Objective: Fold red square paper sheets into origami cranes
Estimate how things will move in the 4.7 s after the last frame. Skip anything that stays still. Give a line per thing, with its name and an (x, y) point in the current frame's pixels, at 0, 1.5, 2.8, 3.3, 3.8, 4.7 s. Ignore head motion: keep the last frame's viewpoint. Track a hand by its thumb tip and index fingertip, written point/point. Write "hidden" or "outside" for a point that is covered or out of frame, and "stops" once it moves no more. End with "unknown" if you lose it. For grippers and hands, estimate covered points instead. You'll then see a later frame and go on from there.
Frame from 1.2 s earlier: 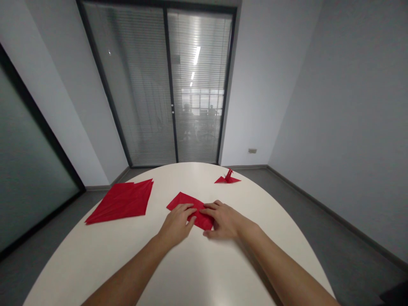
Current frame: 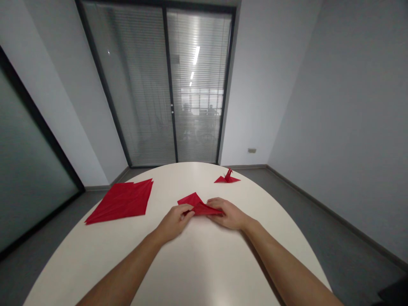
left hand: (194, 212)/(196, 216) (198, 219)/(207, 211) (194, 214)/(200, 207) (197, 220)/(200, 207) (194, 214)/(197, 204) (192, 213)/(193, 202)
right hand: (210, 217)/(203, 214) (205, 206)/(199, 197) (201, 217)/(195, 204) (201, 217)/(201, 200) (206, 209)/(202, 199) (208, 208)/(202, 207)

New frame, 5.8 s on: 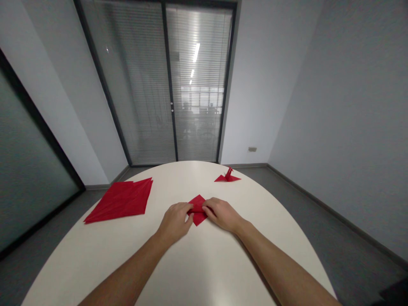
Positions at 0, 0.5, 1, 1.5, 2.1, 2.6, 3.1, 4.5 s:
red origami paper sheet: (198, 209) (198, 207) (201, 201) (198, 206) (195, 204) (194, 204) (196, 203) (197, 202)
left hand: (191, 214)/(196, 208) (192, 208)/(188, 189) (197, 217)/(200, 208) (192, 214)/(197, 207) (194, 216)/(197, 210) (194, 216)/(197, 209) (194, 214)/(196, 207) (193, 211)/(194, 213)
right hand: (205, 207)/(202, 211) (207, 200)/(207, 201) (213, 196)/(217, 182) (214, 197)/(213, 191) (201, 216)/(198, 206) (201, 223)/(198, 209) (208, 213)/(199, 206) (204, 213)/(200, 213)

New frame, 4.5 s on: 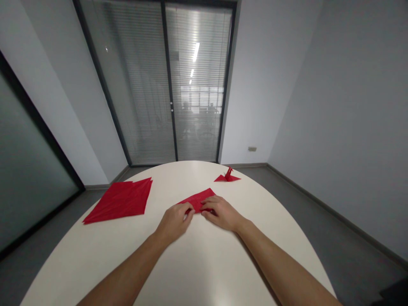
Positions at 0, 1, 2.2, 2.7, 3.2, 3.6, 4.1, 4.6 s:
left hand: (193, 211)/(194, 213) (189, 214)/(196, 213) (193, 213)/(199, 210) (192, 213)/(196, 213) (194, 212)/(197, 209) (189, 206)/(191, 206) (188, 204)/(191, 200) (186, 203)/(191, 200)
right hand: (204, 213)/(199, 213) (205, 215)/(198, 210) (196, 222)/(195, 202) (202, 215)/(199, 201) (204, 207)/(199, 206) (203, 206)/(201, 205) (202, 205)/(198, 204) (205, 196)/(202, 196)

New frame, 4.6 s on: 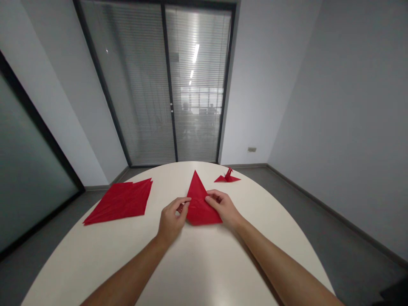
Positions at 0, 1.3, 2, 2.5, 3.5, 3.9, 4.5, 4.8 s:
left hand: (187, 203)/(191, 200) (190, 214)/(193, 204) (188, 213)/(190, 200) (194, 218)/(196, 211) (190, 212)/(193, 214) (189, 211)/(192, 210) (191, 212)/(197, 205) (189, 212)/(196, 206)
right hand: (205, 197)/(202, 197) (201, 223)/(194, 210) (207, 221)/(200, 212) (206, 216)/(198, 211) (209, 203)/(202, 193) (205, 210)/(196, 206) (195, 231)/(192, 206) (195, 227)/(193, 207)

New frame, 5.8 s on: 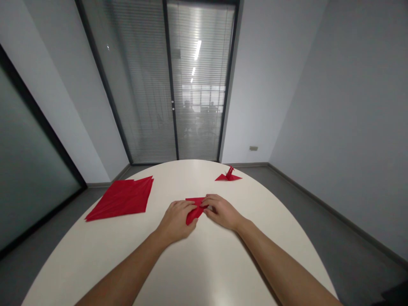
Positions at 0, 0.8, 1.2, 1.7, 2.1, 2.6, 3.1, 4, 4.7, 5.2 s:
left hand: (195, 219)/(200, 208) (193, 219)/(201, 208) (191, 219)/(200, 209) (194, 216)/(199, 209) (194, 212)/(196, 210) (188, 205)/(192, 203) (184, 198)/(187, 196) (179, 204)/(183, 201) (194, 217)/(200, 207) (197, 222)/(203, 208)
right hand: (205, 210)/(200, 208) (206, 209)/(200, 208) (206, 209)/(202, 208) (205, 209)/(202, 210) (202, 208)/(198, 208) (203, 205)/(209, 182) (206, 204)/(205, 183) (206, 211)/(193, 204) (205, 211)/(196, 204) (203, 219)/(200, 200)

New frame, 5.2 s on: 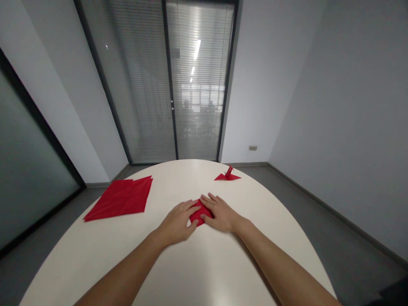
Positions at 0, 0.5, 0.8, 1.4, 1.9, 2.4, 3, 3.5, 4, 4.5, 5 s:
left hand: (196, 221)/(203, 207) (198, 221)/(202, 204) (196, 219)/(201, 205) (191, 218)/(202, 207) (193, 219)/(200, 205) (194, 217)/(200, 205) (191, 214)/(199, 206) (183, 213)/(195, 211) (194, 215)/(195, 213) (191, 210)/(195, 209) (190, 214)/(198, 212)
right hand: (202, 217)/(199, 199) (200, 221)/(201, 198) (199, 220)/(200, 199) (202, 213)/(200, 198) (200, 215)/(201, 197) (200, 216)/(201, 197) (201, 221)/(201, 198) (204, 221)/(200, 199) (205, 210)/(203, 210) (205, 207)/(205, 209) (208, 206)/(204, 200)

